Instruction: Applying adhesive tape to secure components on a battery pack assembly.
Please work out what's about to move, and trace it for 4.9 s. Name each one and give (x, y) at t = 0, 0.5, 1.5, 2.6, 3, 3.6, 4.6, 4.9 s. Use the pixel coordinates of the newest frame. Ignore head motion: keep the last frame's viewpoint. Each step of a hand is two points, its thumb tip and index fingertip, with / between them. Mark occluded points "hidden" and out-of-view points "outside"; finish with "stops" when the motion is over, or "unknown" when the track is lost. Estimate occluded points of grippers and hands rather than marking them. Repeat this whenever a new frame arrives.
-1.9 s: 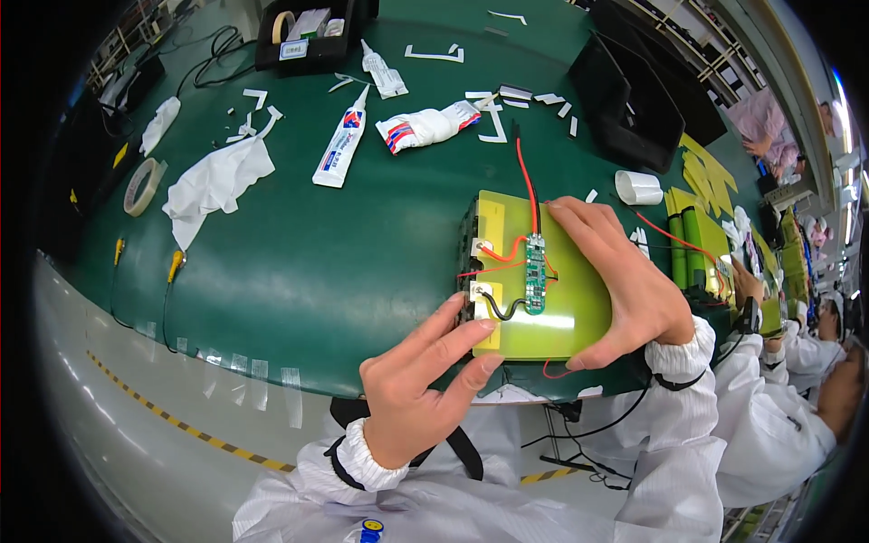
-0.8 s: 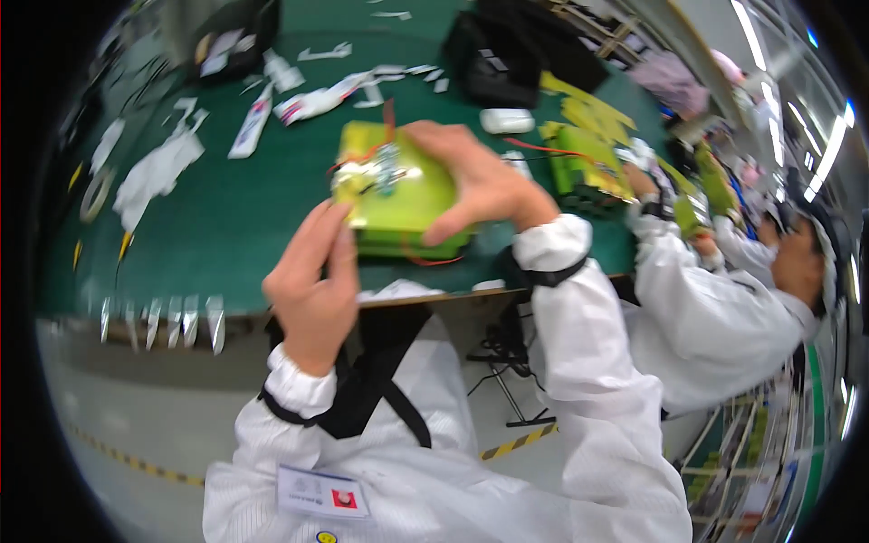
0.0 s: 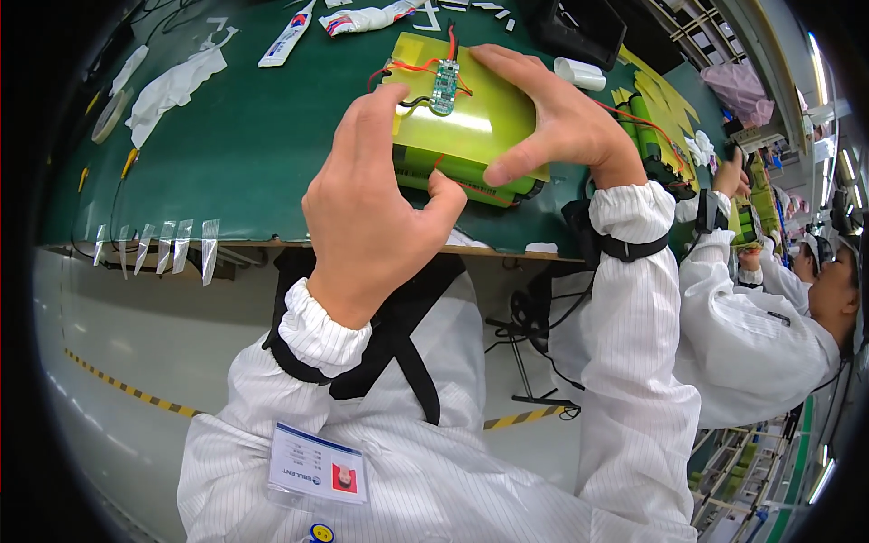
left hand: (430, 173)/(407, 85) (414, 172)/(417, 96) (406, 166)/(425, 110) (411, 165)/(440, 124) (405, 166)/(436, 125) (410, 166)/(440, 124) (431, 171)/(386, 57) (432, 169)/(375, 54)
right hand: (495, 179)/(478, 54) (486, 180)/(480, 51) (484, 184)/(481, 77) (491, 190)/(526, 130) (475, 190)/(518, 117) (471, 186)/(516, 114) (464, 181)/(512, 117) (467, 183)/(510, 118)

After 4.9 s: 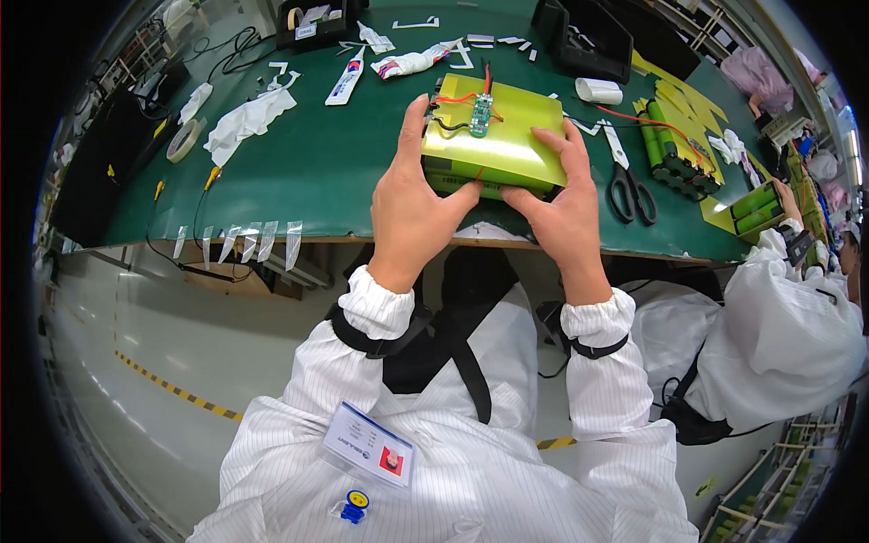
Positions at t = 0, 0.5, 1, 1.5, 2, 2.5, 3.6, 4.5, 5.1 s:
green battery pack with yellow cover and circuit board: (493, 134) (496, 135) (499, 134) (505, 132) (501, 135) (497, 133) (490, 134) (512, 128) (502, 120)
left hand: (475, 182)/(420, 94) (475, 181)/(425, 96) (478, 184)/(441, 100) (476, 183)/(449, 104) (476, 183)/(443, 102) (481, 185)/(432, 102) (473, 189)/(445, 143) (511, 184)/(495, 145) (507, 175)/(492, 136)
right hand: (506, 194)/(534, 136) (512, 193)/(536, 134) (529, 193)/(547, 132) (529, 193)/(552, 134) (535, 181)/(562, 132) (532, 182)/(545, 118) (518, 191)/(529, 116) (285, 253)/(284, 226) (285, 253)/(294, 241)

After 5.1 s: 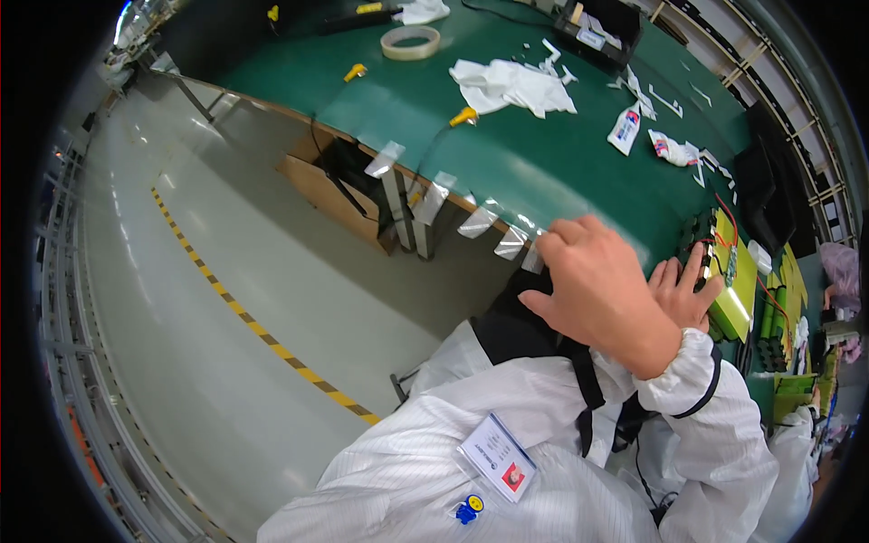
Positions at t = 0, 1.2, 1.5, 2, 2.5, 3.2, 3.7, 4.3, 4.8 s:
green battery pack with yellow cover and circuit board: (724, 271) (727, 271) (745, 269) (724, 290) (726, 296) stops
clear filament tape strip: (535, 255) (543, 206) (621, 155) (717, 360) (717, 347) (718, 336) (720, 334) (714, 331) (711, 324)
left hand: (700, 308)/(713, 279) (688, 317)/(689, 279) (688, 326)/(701, 280) (691, 306)/(705, 269) (693, 308)/(718, 268) (693, 306)/(721, 265) (694, 307)/(720, 266) (694, 308)/(720, 267) (694, 308)/(718, 260)
right hand: (542, 273)/(558, 268) (562, 180)/(569, 175) (640, 149)/(647, 148) (709, 373)/(714, 396) (710, 355)/(717, 377) (706, 348)/(721, 365) (708, 347)/(722, 361) (702, 343)/(714, 360) (704, 336)/(710, 334)

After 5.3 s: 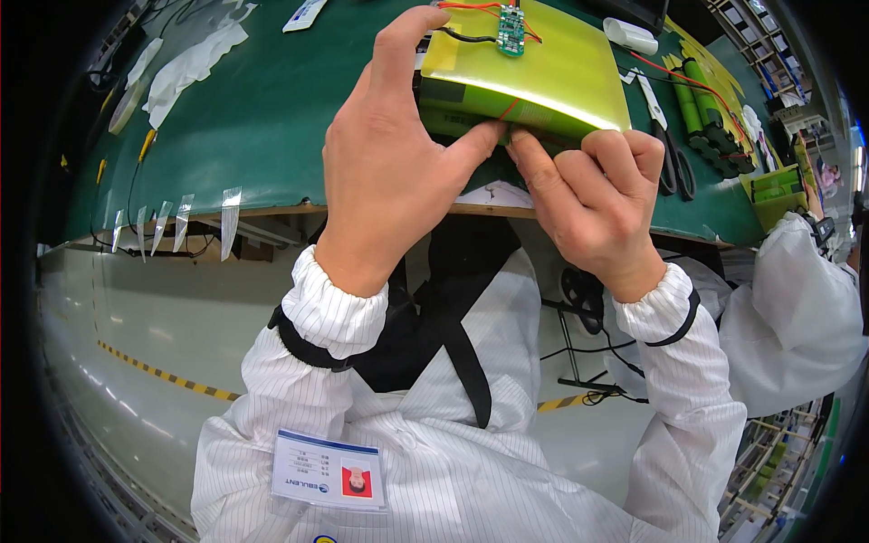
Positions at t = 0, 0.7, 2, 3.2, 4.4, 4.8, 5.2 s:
green battery pack with yellow cover and circuit board: (523, 75) (521, 79) (518, 56) (505, 71) (533, 115) (516, 103) (477, 59)
left hand: (502, 123)/(453, 15) (500, 124)/(447, 22) (501, 131)/(443, 27) (500, 202)/(464, 158) (462, 200)/(431, 73) (450, 195)/(423, 66) (395, 119)/(351, 11)
right hand: (542, 168)/(529, 139) (536, 193)/(520, 136) (531, 141)/(595, 54) outside/(540, 26) (599, 136)/(593, 149) (612, 136)/(593, 158) (537, 101)/(525, 136)

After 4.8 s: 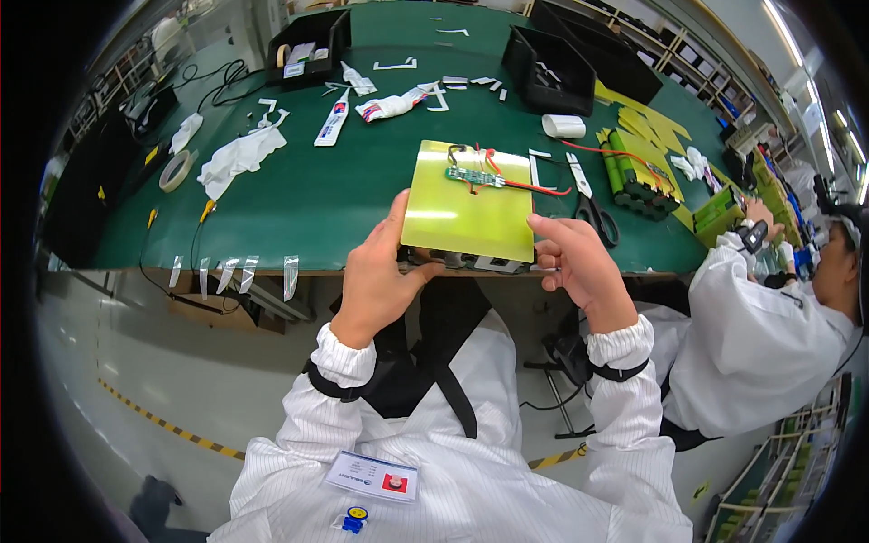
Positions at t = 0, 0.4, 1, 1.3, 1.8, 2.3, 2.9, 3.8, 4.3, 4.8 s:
green battery pack with yellow cover and circuit board: (470, 206) (443, 181) (425, 179) stops
clear filament tape strip: (289, 277) (289, 277) (289, 277) (289, 277) (298, 272) (299, 293) stops
left hand: (434, 271)/(411, 187) (396, 222)/(365, 146) (430, 350)/(422, 329) (383, 383)/(383, 374) (305, 345)/(296, 326) (288, 337)/(286, 332) (313, 351)/(310, 342) (318, 345)/(313, 336) (317, 354)/(312, 343) (300, 348)/(294, 336)
right hand: (533, 218)/(529, 235) (476, 206)/(476, 228) (483, 255)/(485, 247) (368, 314)/(362, 298) (313, 289)/(311, 275) (289, 310)/(276, 283) (262, 264)/(272, 263) (273, 307)/(263, 276) (274, 253)/(281, 250) (265, 264)/(283, 257)

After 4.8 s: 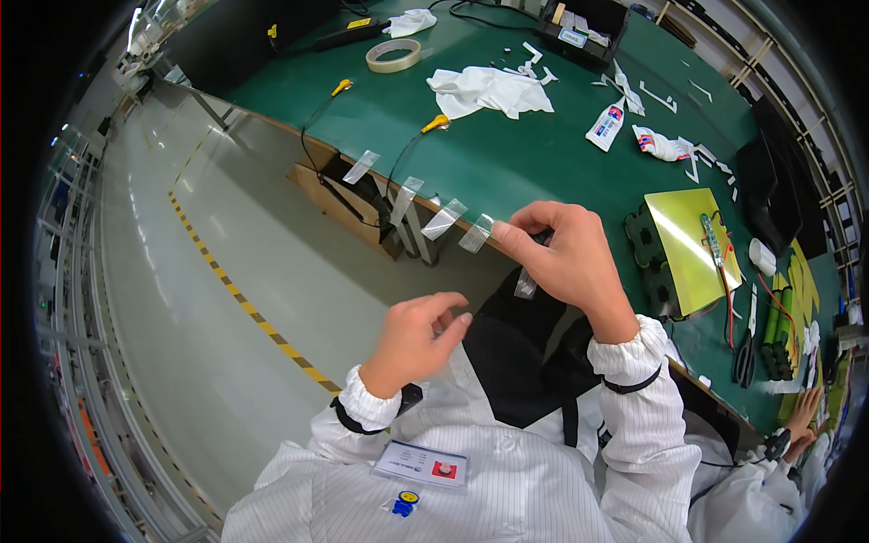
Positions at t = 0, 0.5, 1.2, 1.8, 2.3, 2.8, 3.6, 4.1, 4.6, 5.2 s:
clear filament tape strip: (525, 284) (528, 265) (538, 253) (554, 238) (571, 322) (619, 327) (758, 317) (760, 255) (741, 260) (752, 266)
left hand: (465, 321)/(463, 304) (478, 318)/(478, 271) (495, 310)/(511, 243) (497, 309)/(509, 240) (470, 278)/(517, 307) (603, 318)/(600, 314) (659, 306)/(711, 234) (656, 311)/(673, 192) (646, 292)/(675, 191) (662, 289)/(675, 197)
right hand: (500, 230)/(515, 230) (532, 290)/(540, 262) (556, 251)/(554, 246) (570, 224)/(566, 222) (576, 346)/(634, 326) (628, 341)/(657, 337) (704, 348)/(744, 325) (685, 296)/(750, 261) (673, 298)/(726, 269) (686, 298)/(736, 271)

